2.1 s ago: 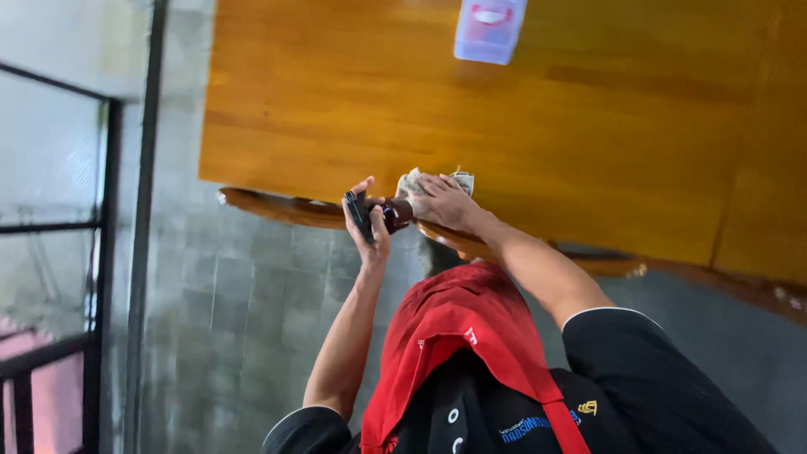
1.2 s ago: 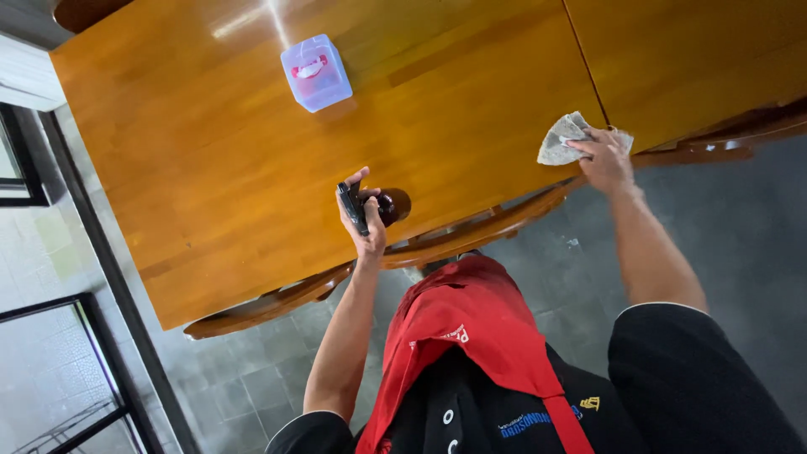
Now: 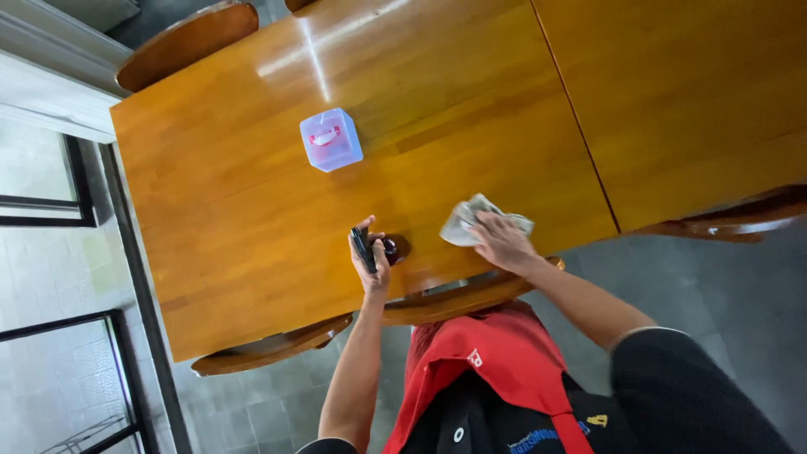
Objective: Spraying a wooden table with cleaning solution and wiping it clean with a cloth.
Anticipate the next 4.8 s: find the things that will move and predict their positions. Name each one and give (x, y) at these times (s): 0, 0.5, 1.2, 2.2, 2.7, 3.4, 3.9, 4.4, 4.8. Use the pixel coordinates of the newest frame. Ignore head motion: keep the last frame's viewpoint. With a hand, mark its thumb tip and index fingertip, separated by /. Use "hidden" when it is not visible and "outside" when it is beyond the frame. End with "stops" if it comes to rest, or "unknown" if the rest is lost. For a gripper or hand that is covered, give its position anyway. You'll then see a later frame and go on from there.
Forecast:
brown spray bottle with black trigger: (378, 250) (375, 248) (376, 251) (370, 250) (370, 247) (369, 250) (368, 249) (364, 224) (367, 213)
off-white cleaning cloth: (483, 222) (451, 171) (456, 223) (455, 214) (463, 206) (443, 219) (403, 188) (533, 117) (414, 167)
left hand: (377, 243)/(368, 224) (377, 240)/(367, 222) (379, 244)/(368, 225) (377, 243)/(364, 225) (375, 242)/(363, 222) (372, 240)/(363, 223) (371, 240)/(362, 224) (366, 213)/(358, 200) (368, 201)/(361, 189)
right hand: (477, 250)/(473, 226) (435, 183)/(444, 154) (445, 256)/(445, 231) (468, 229)/(451, 202) (468, 245)/(450, 210) (449, 239)/(431, 224) (397, 205)/(390, 187) (515, 122)/(529, 99) (414, 183)/(406, 164)

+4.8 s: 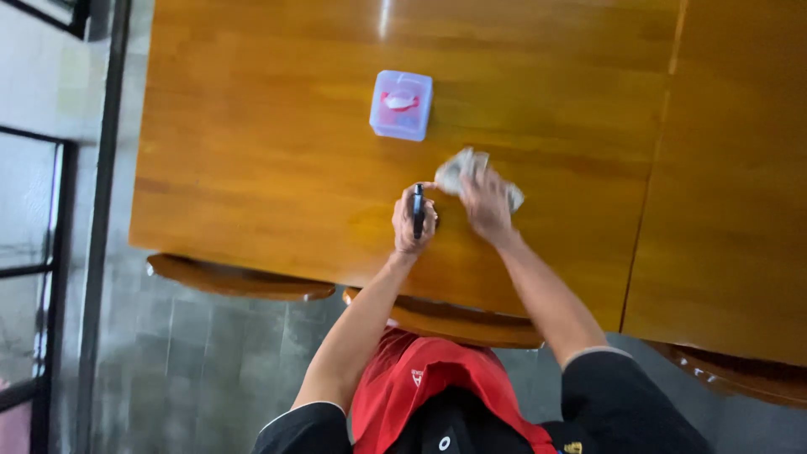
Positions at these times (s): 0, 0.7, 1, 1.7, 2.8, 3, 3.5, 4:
brown spray bottle with black trigger: (421, 213) (437, 188) (429, 198) (367, 254) (363, 271) (373, 269) (427, 254) (456, 237)
off-white cleaning cloth: (477, 180) (549, 130) (504, 240) (432, 228) (528, 268) (522, 244) (565, 291) (528, 247)
left hand: (429, 201)/(427, 185) (442, 177)/(443, 162) (436, 191)/(436, 171) (371, 246)/(366, 225) (371, 261)/(364, 244) (383, 260)/(377, 241) (435, 246)/(433, 228) (466, 226)/(455, 211)
right hand: (468, 195)/(470, 173) (528, 137)/(545, 114) (493, 258)/(490, 235) (425, 244)/(416, 223) (525, 286)/(516, 265) (505, 246)/(524, 228) (555, 306)/(556, 283) (519, 266)/(518, 242)

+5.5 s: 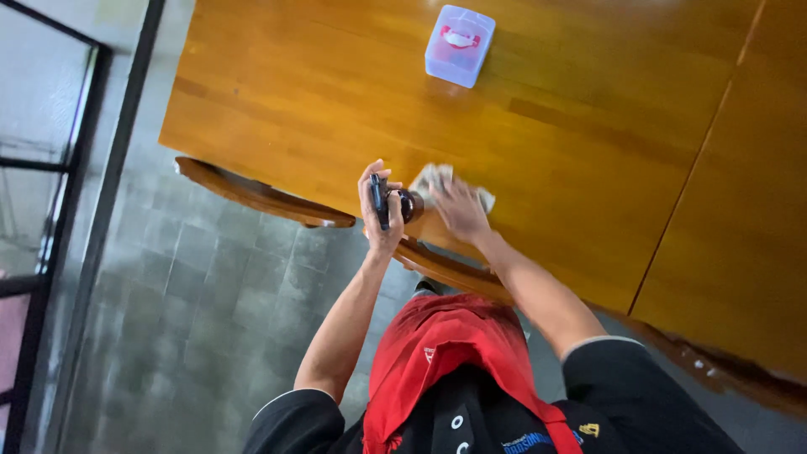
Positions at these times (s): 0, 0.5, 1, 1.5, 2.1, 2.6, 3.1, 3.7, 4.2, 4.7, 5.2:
brown spray bottle with black trigger: (393, 204) (379, 211) (461, 208) (478, 189) (476, 175) (416, 178) (319, 171) (278, 152) (272, 143) (302, 139) (306, 144)
off-white cleaning cloth: (449, 189) (548, 164) (573, 266) (533, 170) (647, 112) (502, 202) (422, 141) (402, 122) (402, 179) (421, 196) (365, 130)
left hand: (391, 194)/(386, 174) (378, 202)/(374, 182) (460, 200)/(462, 179) (477, 179)/(474, 154) (477, 168)/(476, 147) (412, 169)/(408, 148) (319, 163)/(312, 145) (281, 142)/(275, 125) (272, 130)/(268, 117) (304, 129)/(297, 113) (315, 133)/(300, 116)
right hand: (440, 207)/(433, 186) (526, 174)/(536, 152) (566, 286)/(556, 266) (519, 184)/(520, 164) (624, 110)/(649, 94) (497, 214)/(489, 196) (409, 154)/(412, 131) (390, 129)/(394, 106) (399, 193)/(382, 179) (421, 217)/(406, 195) (366, 135)/(357, 119)

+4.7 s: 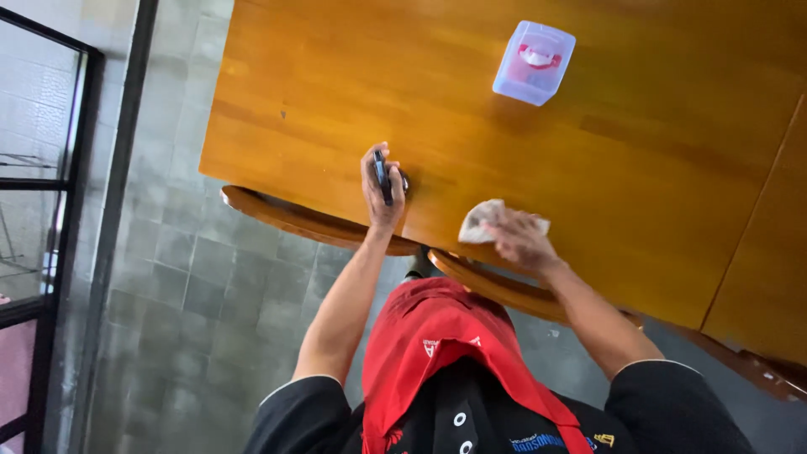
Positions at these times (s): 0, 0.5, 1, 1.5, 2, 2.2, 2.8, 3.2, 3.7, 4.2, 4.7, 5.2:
brown spray bottle with black trigger: (390, 179) (388, 180) (401, 179) (428, 185) (503, 189) (526, 183) (569, 179) (598, 189) (604, 211) (597, 236) (551, 238) (459, 243)
off-white cleaning cloth: (498, 223) (436, 156) (626, 162) (562, 248) (545, 223) (604, 271) (600, 228) (750, 218) (648, 266) (632, 183) (708, 220) (499, 208)
left hand: (392, 168)/(385, 152) (398, 169)/(382, 152) (411, 170)/(397, 154) (434, 174)/(424, 154) (510, 178)/(506, 159) (533, 173)/(530, 151) (579, 172)/(575, 148) (609, 183)/(611, 161) (613, 202)/(622, 182) (604, 227)/(611, 211) (555, 227)/(561, 210) (459, 230)/(455, 214)
right hand: (497, 244)/(484, 223) (437, 162)/(428, 146) (603, 159)/(621, 150) (564, 264)/(549, 252) (536, 243)/(527, 217) (600, 290)/(589, 270) (588, 245)/(590, 221) (728, 222)/(754, 205) (637, 285)/(634, 265) (616, 199)/(616, 173) (691, 233)/(705, 212) (494, 217)/(486, 196)

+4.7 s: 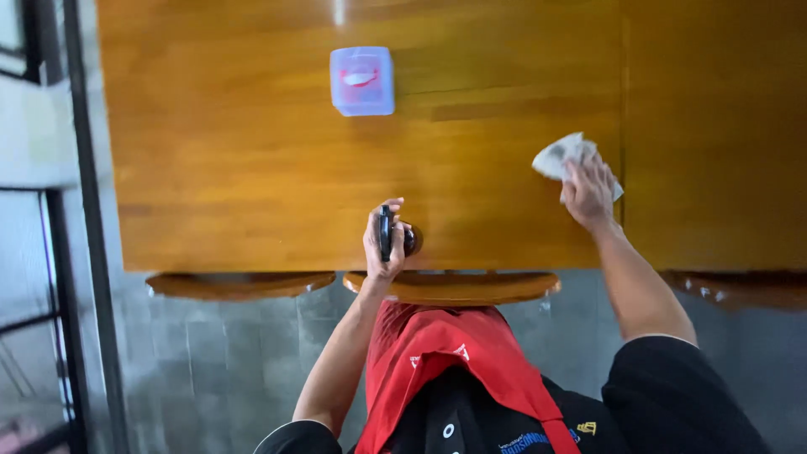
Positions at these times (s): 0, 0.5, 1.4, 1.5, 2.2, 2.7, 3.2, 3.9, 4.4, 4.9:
brown spray bottle with black trigger: (396, 236) (319, 268) (126, 334) (124, 337) (85, 323) (5, 301) outside (84, 263) (45, 250) (53, 226)
off-white cleaning cloth: (574, 164) (376, 218) (283, 240) (279, 220) (217, 217) (149, 256) (108, 202) (288, 217) (133, 170) (262, 140)
left hand: (398, 224)/(395, 208) (316, 255)/(305, 242) (123, 321)/(108, 311) (120, 324)/(107, 312) (78, 311)/(71, 294) (6, 294)/outside outside (95, 250)/(99, 245) (39, 240)/(41, 218) (50, 215)/(43, 201)
right hand: (566, 181)/(567, 158) (376, 228)/(359, 212) (293, 257)/(273, 245) (286, 235)/(267, 221) (225, 234)/(208, 223) (160, 271)/(139, 264) (109, 219)/(103, 206) (279, 220)/(295, 207) (134, 190)/(118, 174) (260, 154)/(255, 130)

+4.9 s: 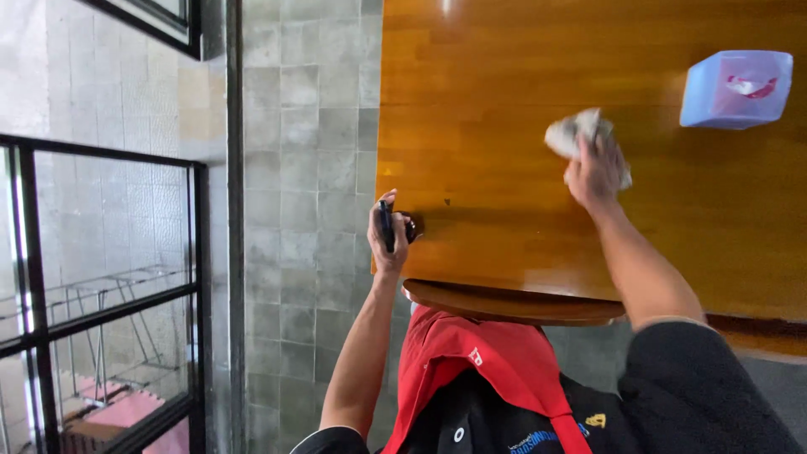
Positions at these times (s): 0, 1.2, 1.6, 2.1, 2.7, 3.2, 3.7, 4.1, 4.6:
brown spray bottle with black trigger: (397, 227) (372, 254) (378, 247) (404, 247) (438, 247) (370, 267) (333, 293) (318, 305) (407, 289)
off-white cleaning cloth: (585, 145) (415, 112) (475, 196) (428, 175) (637, 182) (545, 240) (398, 209) (433, 201) (544, 267)
left hand: (395, 215)/(391, 199) (373, 245)/(371, 235) (380, 239)/(381, 230) (406, 239)/(406, 229) (439, 240)/(440, 225) (369, 259)/(367, 243) (332, 286)/(331, 266) (319, 298)/(318, 282) (408, 282)/(413, 266)
right hand: (573, 159)/(581, 133) (408, 128)/(408, 102) (479, 214)/(457, 200) (425, 191)/(414, 170) (613, 179)/(641, 168) (543, 268)/(542, 240) (391, 227)/(389, 207) (424, 223)/(415, 208) (541, 272)/(540, 251)

